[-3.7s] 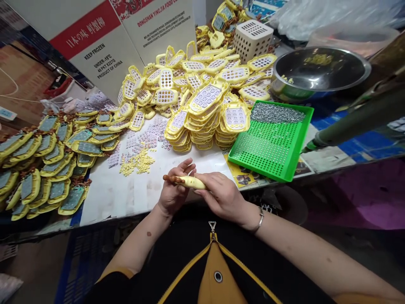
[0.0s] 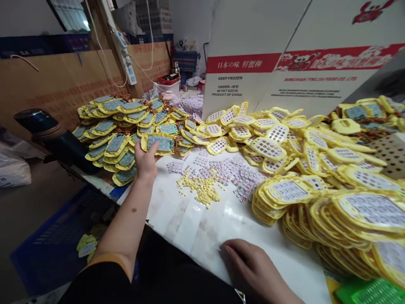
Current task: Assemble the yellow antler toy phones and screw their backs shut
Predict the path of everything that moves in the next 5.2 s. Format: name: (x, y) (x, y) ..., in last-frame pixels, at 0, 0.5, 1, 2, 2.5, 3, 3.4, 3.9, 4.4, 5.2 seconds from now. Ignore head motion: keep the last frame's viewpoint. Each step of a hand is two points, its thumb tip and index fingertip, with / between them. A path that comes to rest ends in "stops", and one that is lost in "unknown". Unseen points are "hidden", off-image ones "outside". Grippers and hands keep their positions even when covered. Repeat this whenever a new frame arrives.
yellow antler phone back shell with circuit board: (158, 144) (265, 266) (280, 280) (286, 303) outside (273, 269) (276, 252) (299, 273) (326, 297) outside
yellow phone front shell with lilac keypad: (373, 209) (373, 209) (385, 201) (330, 295) outside (316, 271) (269, 253) (270, 251) (286, 275) outside
left hand: (159, 143)/(150, 136) (246, 244)/(260, 236) (248, 224)/(288, 249) (261, 256)/(284, 290) (264, 269)/(287, 291) (247, 219)/(269, 247) (260, 220)/(255, 217) (290, 253)/(274, 224) unknown
right hand: (225, 245)/(222, 253) (280, 260)/(266, 248) (403, 230)/(373, 222) outside outside/(283, 259) outside/(289, 247) (273, 281)/(263, 227) (267, 278)/(265, 221) (298, 303)/(268, 268) outside/(309, 289)

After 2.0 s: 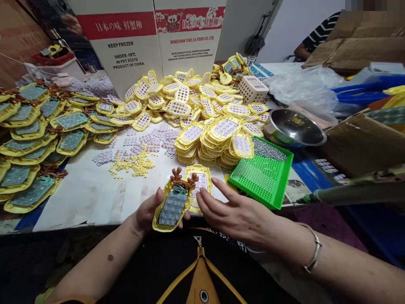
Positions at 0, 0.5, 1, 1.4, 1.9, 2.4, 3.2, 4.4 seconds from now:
yellow antler phone back shell with circuit board: (172, 206) (171, 216) (167, 193) (165, 182) (177, 186) (189, 189) (208, 193) (212, 184)
yellow phone front shell with lilac keypad: (199, 186) (203, 200) (203, 178) (180, 186) (183, 184) (191, 193) (205, 197) (212, 187)
left hand: (158, 189)/(187, 201) (156, 196)/(189, 201) (150, 170)/(180, 182) (159, 166)/(169, 168) (183, 176)/(181, 165) unknown
right hand: (216, 211)/(184, 213) (225, 201)/(191, 185) (210, 187)/(194, 175) (177, 200)/(177, 171) (176, 201)/(180, 167) (190, 203)/(182, 195) (209, 202)/(201, 191) (214, 188)/(211, 180)

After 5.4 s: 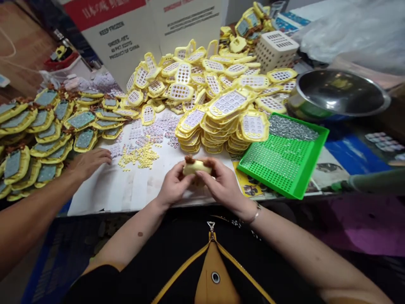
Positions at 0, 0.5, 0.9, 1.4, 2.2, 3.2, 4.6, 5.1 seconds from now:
yellow antler phone back shell with circuit board: (197, 168) (181, 169) (186, 171) (186, 168) (186, 164) (200, 179) (227, 187) (229, 179)
yellow phone front shell with lilac keypad: (197, 171) (180, 171) (185, 174) (184, 171) (185, 173) (199, 183) hidden hidden
dark grey electric screwdriver: (377, 181) (377, 181) (377, 181) (377, 181) (377, 181) (377, 181) outside hidden
left hand: (196, 173)/(195, 164) (176, 168)/(185, 157) (182, 172)/(186, 162) (192, 173)/(192, 168) (165, 150)/(186, 149) (183, 158)/(201, 171) (239, 176)/(238, 175) (242, 170)/(235, 168)
right hand: (198, 172)/(198, 160) (179, 183)/(182, 161) (188, 184)/(193, 174) (190, 178)/(198, 173) (202, 161)/(194, 179) (206, 194)/(204, 174) (391, 185)/(383, 159) unknown

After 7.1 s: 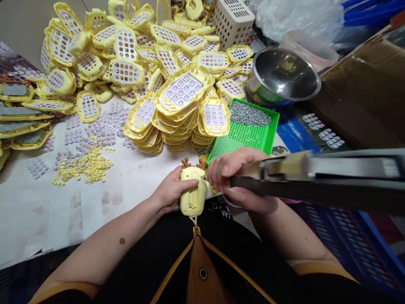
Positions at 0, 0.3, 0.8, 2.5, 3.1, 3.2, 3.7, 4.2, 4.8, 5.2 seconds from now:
yellow antler phone back shell with circuit board: (193, 191) (192, 189) (193, 188) (192, 191) (192, 177) stops
dark grey electric screwdriver: (323, 179) (334, 147) (330, 147) (349, 211) (391, 172) (385, 169) (369, 169) (355, 228) (349, 224) (355, 226)
left hand: (203, 179)/(196, 169) (203, 179)/(197, 167) (201, 179)/(197, 168) (203, 185)/(202, 175) (196, 169)/(193, 159) (196, 168)/(192, 159) (196, 167)/(193, 158) (192, 166)/(189, 157) (195, 166)/(190, 156) (196, 166)/(192, 160)
right hand: (228, 194)/(232, 177) (253, 158)/(259, 144) (241, 156)/(248, 141) (261, 225)/(258, 200) (267, 170)/(275, 152) (267, 169)/(275, 151) (258, 168)/(263, 154) (275, 227)/(282, 211) (236, 222)/(249, 212) (255, 223)/(253, 209)

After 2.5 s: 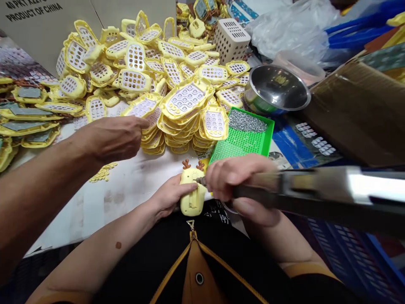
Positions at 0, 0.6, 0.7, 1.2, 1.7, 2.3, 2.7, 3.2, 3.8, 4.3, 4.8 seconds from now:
yellow antler phone back shell with circuit board: (192, 192) (193, 179) stops
dark grey electric screwdriver: (320, 194) (358, 173) (354, 171) (343, 171) (329, 214) (330, 214) (332, 213) (357, 171) (340, 172) (340, 216) (305, 242)
left hand: (203, 186)/(202, 178) (197, 171)/(194, 162) (197, 171)/(193, 162) (197, 169)/(194, 161) (193, 168)/(190, 161) (196, 168)/(191, 160) (196, 169)/(193, 163) (194, 166)/(191, 161) stops
right hand: (254, 211)/(251, 189) (261, 170)/(267, 154) (261, 170)/(267, 154) (253, 168)/(257, 156) (267, 216)/(271, 201) (234, 216)/(245, 206) (250, 214)/(248, 201) (266, 169)/(272, 152) (247, 170)/(250, 158) (293, 215)/(294, 194) (228, 231)/(230, 220)

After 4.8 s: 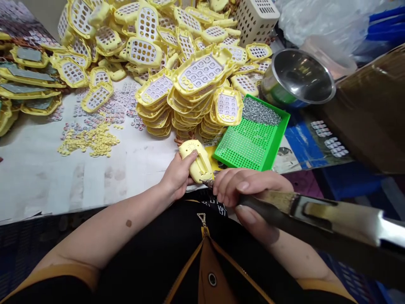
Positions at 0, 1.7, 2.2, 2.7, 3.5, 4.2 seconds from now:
yellow antler phone back shell with circuit board: (197, 161) (166, 174) (125, 166) (130, 186) (143, 171) (49, 181)
yellow phone front shell with lilac keypad: hidden hidden (128, 166) (129, 190) (143, 175) (49, 181)
dark grey electric screwdriver: (320, 226) hidden hidden hidden (323, 182) hidden
left hand: (198, 150)/(194, 147) (160, 160)/(168, 160) (104, 151)/(129, 158) (96, 181)/(119, 162) (148, 181)/(136, 168) (6, 168)/(27, 159)

